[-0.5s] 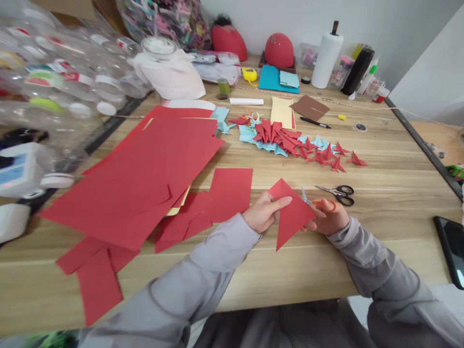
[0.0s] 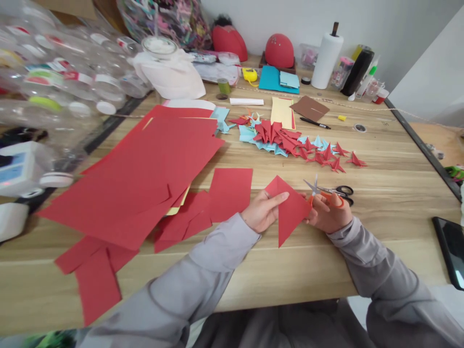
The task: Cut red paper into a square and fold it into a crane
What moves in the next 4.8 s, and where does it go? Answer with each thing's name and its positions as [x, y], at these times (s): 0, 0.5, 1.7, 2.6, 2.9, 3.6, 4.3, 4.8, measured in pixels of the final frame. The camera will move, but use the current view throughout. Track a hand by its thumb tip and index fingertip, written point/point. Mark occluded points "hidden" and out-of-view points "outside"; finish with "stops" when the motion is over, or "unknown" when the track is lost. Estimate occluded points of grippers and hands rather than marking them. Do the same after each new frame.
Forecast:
red paper square with diagonal fold: [289, 217] [281, 183] [280, 182] [264, 182] [260, 184] stops
orange-handled scissors: [317, 194] [311, 192] [303, 205] stops
narrow red paper strip: [286, 190] [293, 171] [289, 182] [280, 184] stops
left hand: [292, 194]/[294, 194] [285, 189]/[287, 177] [286, 187]/[273, 179] [290, 192]/[288, 194] [292, 192]/[289, 195] [292, 193]/[292, 198] [290, 194]/[288, 197] [289, 197]/[287, 200]
right hand: [333, 193]/[328, 210] [317, 194]/[310, 205] [311, 209]/[306, 221] [311, 213]/[287, 192] [314, 207]/[292, 198] [314, 209]/[297, 210] [314, 203]/[308, 216] [317, 204]/[311, 218]

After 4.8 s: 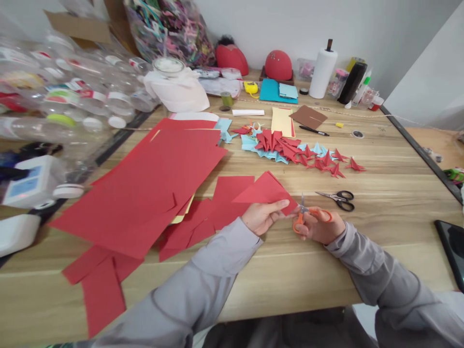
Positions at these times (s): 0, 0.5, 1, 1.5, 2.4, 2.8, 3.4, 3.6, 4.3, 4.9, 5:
red paper square with diagonal fold: [259, 191] [258, 193] [260, 198] [261, 199] [259, 192] [261, 194] [265, 197] [262, 196] [259, 194] [268, 197] [268, 196]
orange-handled scissors: [303, 210] [304, 210] [304, 212] [305, 211] [304, 210] [305, 211] [306, 212] [313, 205] [305, 211] stops
narrow red paper strip: [281, 192] [281, 193] [284, 196] [284, 197] [283, 194] [285, 197] [288, 200] [286, 198] [280, 192] [292, 201] [291, 200]
left hand: [291, 203]/[289, 206] [291, 201]/[292, 203] [292, 202]/[294, 206] [293, 204]/[299, 209] [285, 194]/[284, 194] unknown
right hand: [317, 209]/[312, 223] [316, 209]/[316, 224] [319, 209]/[317, 227] [322, 211]/[320, 226] [320, 207]/[314, 224] [319, 208]/[315, 227] [323, 211]/[321, 226] [331, 211]/[325, 221] [319, 212]/[321, 229] [320, 208]/[296, 208] [319, 210]/[295, 207]

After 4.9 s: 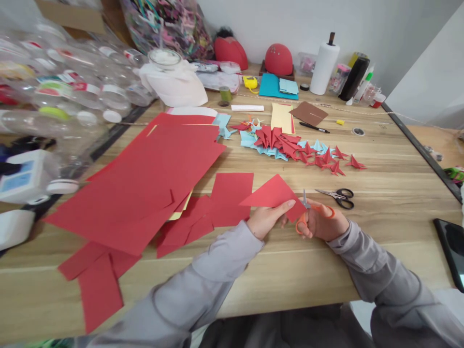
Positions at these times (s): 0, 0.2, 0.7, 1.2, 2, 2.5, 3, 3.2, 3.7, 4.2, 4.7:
red paper square with diagonal fold: [268, 194] [267, 193] [272, 196] [271, 195] [269, 195] [270, 196] [268, 196] [265, 192] [272, 194] [292, 179] [287, 189]
orange-handled scissors: [307, 208] [305, 207] [308, 211] [308, 209] [306, 207] [308, 208] [324, 192] [322, 190] [315, 194] [325, 186] [322, 193]
narrow red paper strip: [291, 198] [291, 197] [296, 204] [294, 202] [292, 200] [293, 202] [291, 203] [289, 197] [294, 208] [273, 201] hidden
right hand: [319, 206]/[295, 206] [318, 208]/[294, 205] [321, 208]/[295, 224] [323, 202]/[295, 214] [323, 209]/[294, 212] [327, 207]/[296, 216] [339, 198]/[323, 206] [323, 202]/[319, 201] [302, 206]/[313, 203] [312, 195]/[322, 195] [307, 205]/[321, 202]

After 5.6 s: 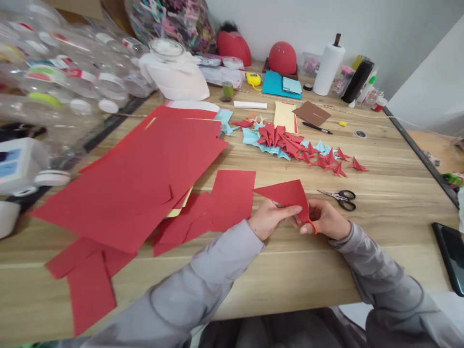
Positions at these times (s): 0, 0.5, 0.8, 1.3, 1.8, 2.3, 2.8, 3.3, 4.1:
red paper square with diagonal fold: [288, 194] [287, 195] [273, 180] [267, 178] [268, 179] [269, 179] [265, 178] [281, 185] [278, 186]
orange-handled scissors: [312, 223] [309, 233] [305, 199] [302, 202] [301, 203] [301, 204] [306, 201] [306, 196] [307, 212]
left hand: [304, 208]/[303, 209] [302, 210]/[293, 223] [291, 189]/[291, 197] [287, 188]/[282, 191] [288, 188]/[283, 192] [288, 189]/[283, 192] [286, 187]/[282, 190] [299, 198]/[294, 201] [289, 189]/[283, 194]
right hand: [301, 235]/[303, 220] [304, 243]/[293, 227] [302, 211]/[307, 200] [303, 215]/[303, 199] [302, 215]/[302, 201] [303, 215]/[302, 203] [304, 210]/[307, 197] [303, 209]/[305, 196] [301, 219]/[305, 206]

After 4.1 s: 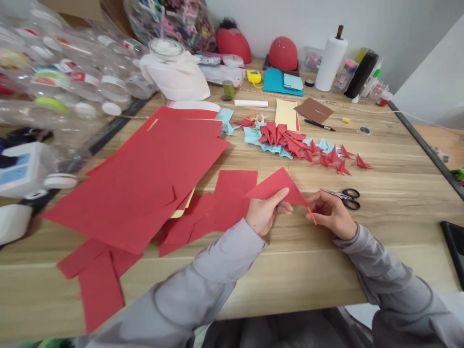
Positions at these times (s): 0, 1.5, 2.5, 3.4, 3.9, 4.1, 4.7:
red paper square with diagonal fold: [280, 186] [282, 188] [282, 189] [283, 190] [284, 190] [285, 190] [288, 192]
orange-handled scissors: [310, 212] [309, 210] [309, 212] [309, 211] [308, 210] [309, 209] [314, 193]
left hand: [292, 189]/[286, 194] [295, 192]/[289, 197] [295, 193]/[289, 196] [296, 195]/[290, 198] [297, 196]/[292, 198] [297, 196]/[292, 199] [300, 199]/[296, 201]
right hand: [305, 220]/[308, 205] [304, 220]/[309, 207] [304, 220]/[308, 208] [304, 220]/[308, 207] [304, 219]/[309, 207] [304, 217]/[309, 206] [311, 205]/[312, 195]

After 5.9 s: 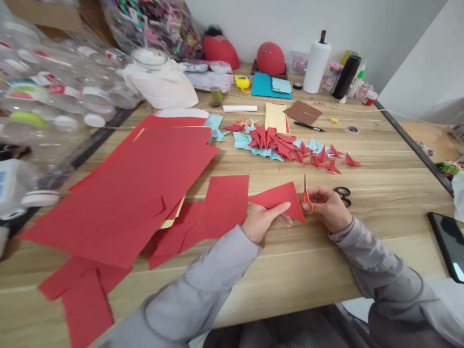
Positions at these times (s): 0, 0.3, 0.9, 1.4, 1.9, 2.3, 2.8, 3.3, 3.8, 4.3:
red paper square with diagonal fold: [283, 197] [282, 196] [284, 198] [287, 200] [292, 200] [294, 199] [295, 198] [295, 199] [304, 187] [301, 192]
orange-handled scissors: [306, 195] [332, 189] [354, 190] stops
left hand: [293, 204]/[290, 209] [292, 203]/[287, 205] [293, 207]/[290, 212] [276, 185]/[277, 196] [277, 187]/[284, 192] [275, 187]/[283, 192] [276, 195]/[287, 194] [291, 206]/[288, 192] [295, 206]/[290, 220] [277, 200]/[283, 186]
right hand: [302, 209]/[305, 196] [332, 191]/[330, 186] [321, 199]/[318, 198] [299, 206]/[301, 210] [304, 198]/[309, 209] [307, 195]/[311, 208] [306, 192]/[305, 203] [312, 192]/[311, 194] [321, 185]/[323, 189] [317, 188]/[318, 192]

